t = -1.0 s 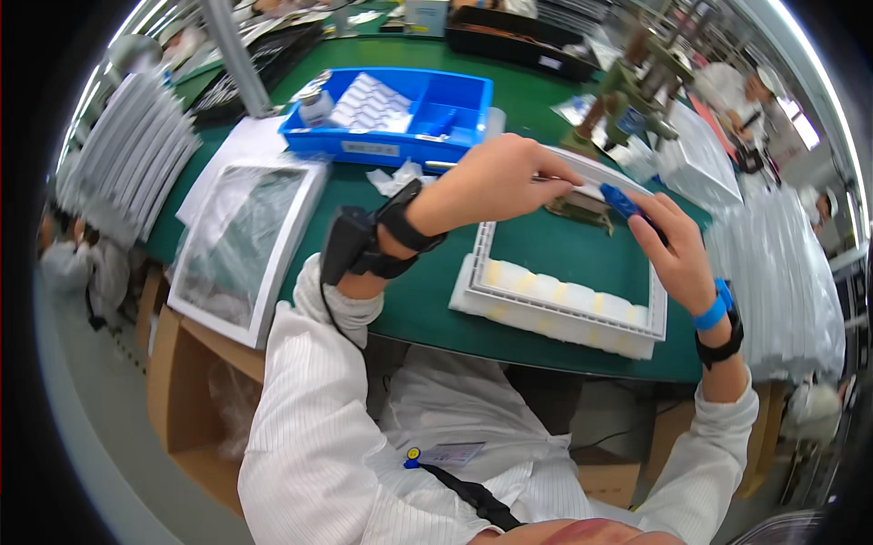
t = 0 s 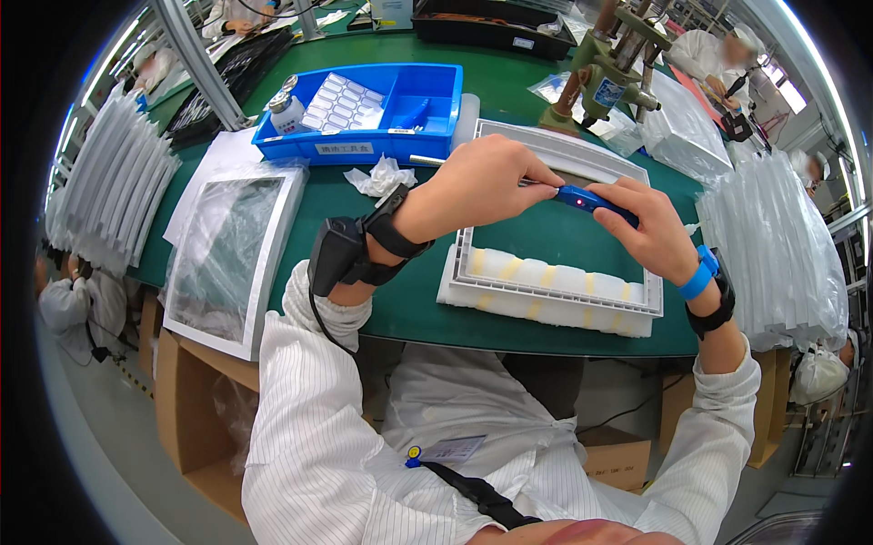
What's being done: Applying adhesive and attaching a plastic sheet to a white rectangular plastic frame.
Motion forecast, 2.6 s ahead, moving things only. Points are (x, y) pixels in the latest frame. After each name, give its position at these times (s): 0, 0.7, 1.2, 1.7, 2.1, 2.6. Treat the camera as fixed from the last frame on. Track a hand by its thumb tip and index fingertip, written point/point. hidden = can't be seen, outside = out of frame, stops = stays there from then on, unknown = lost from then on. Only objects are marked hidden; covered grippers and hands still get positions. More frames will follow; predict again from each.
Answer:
blue pen-shaped tool: (595, 204) (587, 205) (573, 225) (589, 257) stops
thin silver-white strip: (488, 174) (483, 173) (557, 169) (641, 157) (643, 167) (630, 179)
left hand: (548, 194)/(554, 181) (546, 194)/(550, 187) (570, 184)/(572, 174) (627, 152)/(639, 132) (611, 164)/(627, 153) (612, 180)/(624, 169)
right hand: (603, 214)/(592, 194) (596, 215)/(586, 196) (574, 236)/(566, 220) (652, 187)/(633, 156) (661, 188)/(649, 161) (640, 187)/(640, 177)

